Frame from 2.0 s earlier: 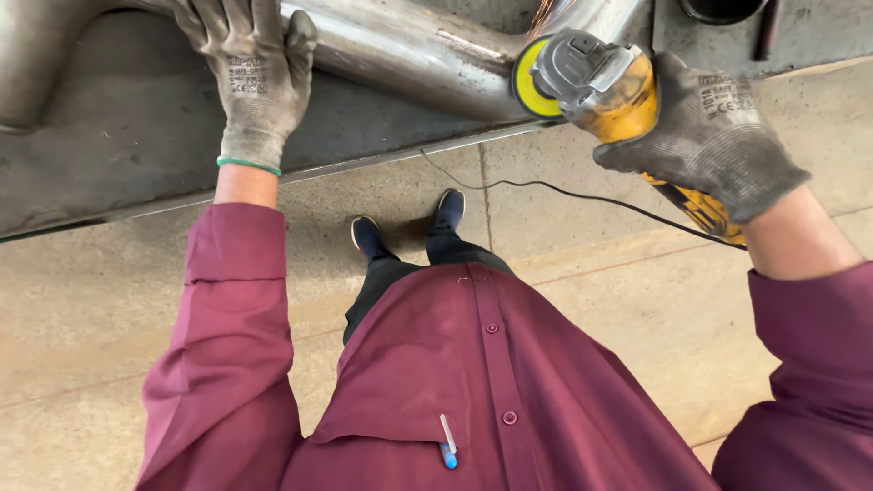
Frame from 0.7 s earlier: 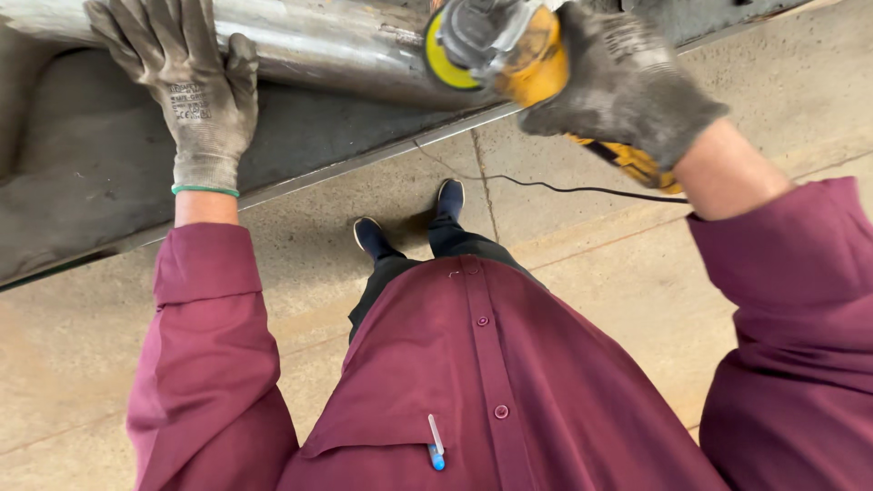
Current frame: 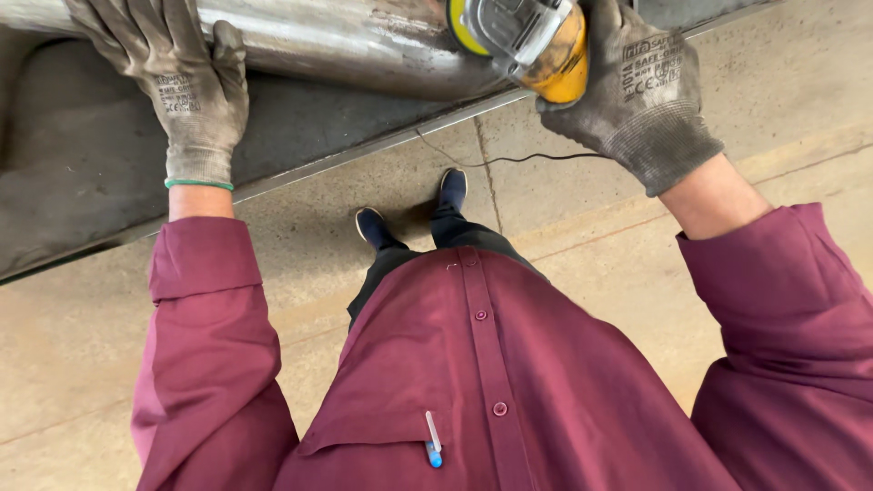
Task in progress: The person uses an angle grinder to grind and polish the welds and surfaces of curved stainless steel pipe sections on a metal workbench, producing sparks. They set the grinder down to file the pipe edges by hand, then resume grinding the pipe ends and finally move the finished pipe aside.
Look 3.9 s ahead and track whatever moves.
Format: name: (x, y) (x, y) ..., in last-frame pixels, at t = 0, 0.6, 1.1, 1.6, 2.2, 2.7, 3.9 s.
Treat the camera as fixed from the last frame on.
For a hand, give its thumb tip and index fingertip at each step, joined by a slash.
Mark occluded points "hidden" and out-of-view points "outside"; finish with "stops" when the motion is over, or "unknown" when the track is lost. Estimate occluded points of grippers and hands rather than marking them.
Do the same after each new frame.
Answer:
yellow angle grinder: (557, 57) (552, 47) (547, 47) (541, 47) (527, 49) (519, 42) (482, 32)
left hand: (214, 38)/outside (216, 46)/outside (223, 39)/outside (217, 41)/outside (221, 48)/outside (226, 47)/(196, 2) (229, 34)/outside
right hand: (544, 87)/outside (535, 77)/(589, 1) (538, 79)/(571, 13) (528, 76)/(568, 17) (509, 81)/outside (512, 71)/(539, 13) (448, 56)/outside

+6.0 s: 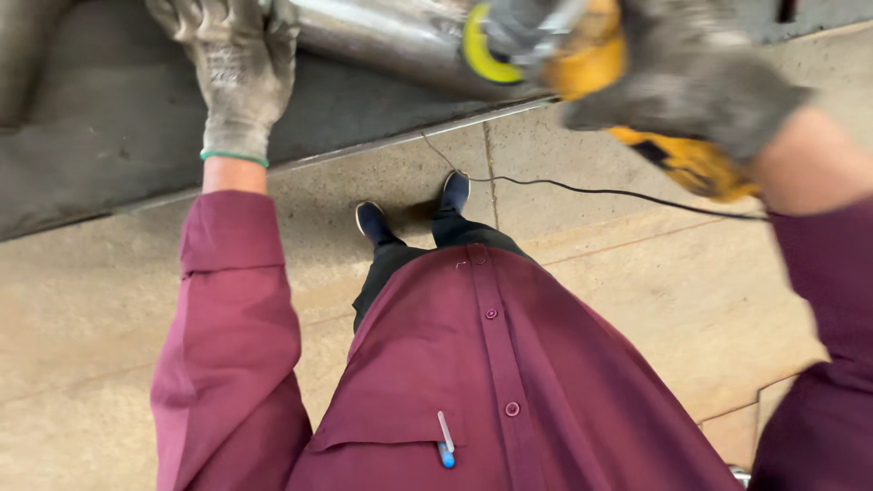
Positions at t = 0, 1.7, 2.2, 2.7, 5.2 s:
yellow angle grinder: (600, 71) (667, 93) (619, 96) hidden (643, 94)
left hand: (278, 14)/outside (230, 7)/outside (236, 5)/outside (244, 0)/outside outside
right hand: (559, 129)/(580, 29) (645, 104)/(667, 73) (634, 118)/(664, 89) unknown

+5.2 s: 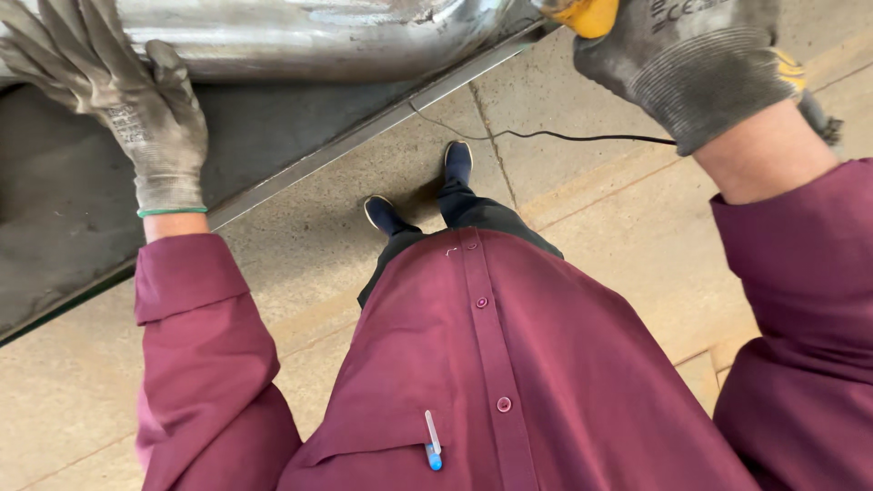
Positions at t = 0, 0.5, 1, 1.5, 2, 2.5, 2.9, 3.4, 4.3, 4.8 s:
yellow angle grinder: (593, 16) (583, 9) (575, 23) (600, 40) (583, 52) (565, 65) (515, 51) (455, 33) (619, 24) outside
left hand: (150, 46)/outside (161, 45)/outside (167, 48)/(101, 0) (172, 41)/outside (172, 43)/outside (191, 43)/outside (193, 38)/outside (187, 41)/outside (190, 38)/outside (177, 49)/outside
right hand: (587, 35)/(602, 7) (585, 27)/(593, 5) (544, 66)/(548, 31) (550, 86)/(582, 32) unknown

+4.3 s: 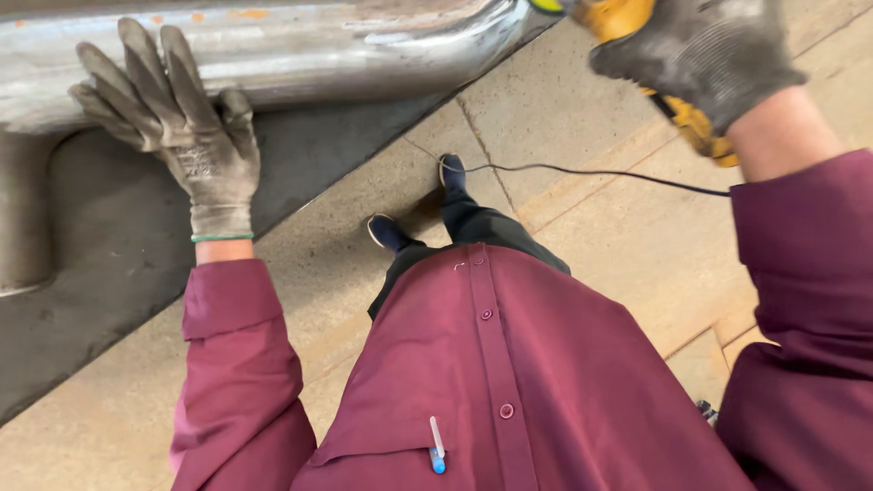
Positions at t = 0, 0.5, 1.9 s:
yellow angle grinder: (628, 25) outside outside
left hand: (224, 80)/(165, 26) (212, 90)/(137, 45) (195, 122)/(131, 99)
right hand: (588, 79)/(620, 42) (576, 43)/outside (567, 18)/outside

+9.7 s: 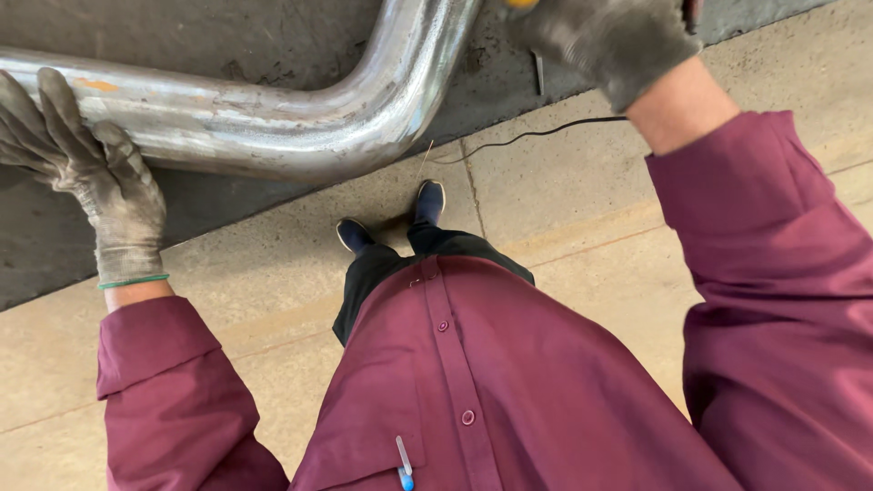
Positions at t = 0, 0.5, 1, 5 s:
yellow angle grinder: (522, 4) (544, 16) (540, 16) (458, 102)
left hand: (123, 131)/(37, 93) (105, 142)/(41, 94) (108, 151)/(40, 103) (141, 125)/(88, 58)
right hand: (549, 42)/(570, 19) (530, 28)/outside (513, 59)/(560, 4) (439, 128)/(448, 99)

